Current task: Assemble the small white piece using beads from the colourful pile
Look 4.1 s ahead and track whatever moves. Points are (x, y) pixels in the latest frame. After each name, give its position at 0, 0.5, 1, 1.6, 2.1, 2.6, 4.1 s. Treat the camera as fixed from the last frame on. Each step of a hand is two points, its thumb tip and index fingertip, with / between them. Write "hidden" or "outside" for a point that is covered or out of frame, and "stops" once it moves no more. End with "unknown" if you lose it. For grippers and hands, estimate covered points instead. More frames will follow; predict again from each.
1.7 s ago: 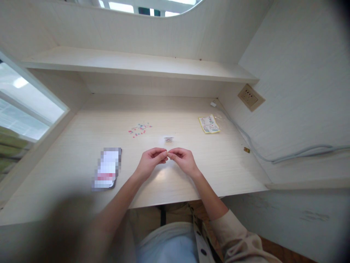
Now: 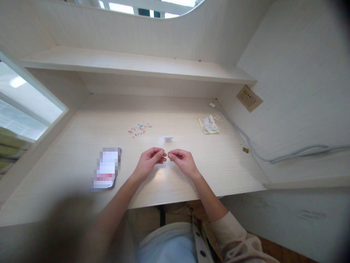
small white craft piece: (165, 152) (164, 154) (149, 151) (123, 148) (125, 148) (133, 146) (160, 153)
tiny coloured bead: hidden hidden hidden hidden hidden (141, 132) (162, 154)
left hand: (164, 152)/(165, 153) (163, 155)/(162, 153) (147, 150)/(148, 148) (122, 147)/(123, 146) (123, 147)/(125, 146) (131, 146)/(132, 145) (160, 154)/(160, 152)
right hand: (170, 156)/(168, 154) (169, 157)/(168, 156) (158, 146)/(156, 146) (146, 128)/(144, 130) (145, 127)/(148, 129) (143, 132)/(141, 134) (162, 157)/(161, 154)

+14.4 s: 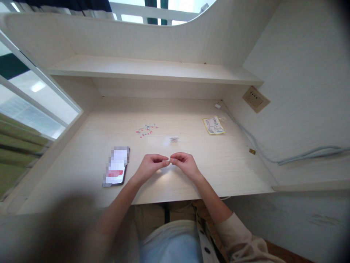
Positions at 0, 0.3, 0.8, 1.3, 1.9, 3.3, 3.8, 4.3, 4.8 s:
small white craft piece: (167, 161) (167, 161) (167, 161) (167, 160) (167, 161) (167, 159) (162, 155) (146, 152) (144, 151)
left hand: (169, 162)/(169, 160) (169, 162)/(169, 160) (169, 164)/(168, 157) (169, 162)/(168, 159) (170, 163)/(170, 161) (167, 161)/(168, 160) (161, 157)/(161, 155) (146, 153)/(146, 152) (143, 152)/(143, 151)
right hand: (171, 161)/(171, 158) (171, 161)/(171, 158) (171, 160)/(170, 158) (171, 159)/(170, 158) (171, 160)/(170, 160) (169, 158)/(167, 163) (169, 147)/(167, 148) (156, 128)/(154, 130) (152, 127)/(152, 129)

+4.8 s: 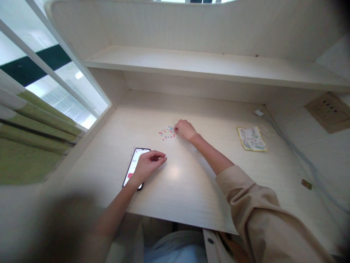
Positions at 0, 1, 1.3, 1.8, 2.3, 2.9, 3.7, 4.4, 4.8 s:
small white craft piece: (166, 157) (183, 164) (192, 170) (195, 173) stops
tiny coloured bead: (175, 130) (196, 153) (197, 169) (198, 173) stops
left hand: (166, 159)/(165, 157) (184, 167)/(183, 162) (193, 173)/(191, 168) (196, 177)/(194, 172) (196, 178)/(195, 174) stops
right hand: (177, 129)/(176, 131) (199, 154)/(196, 153) (200, 171)/(196, 167) (200, 174)/(197, 173) (200, 175)/(196, 174) stops

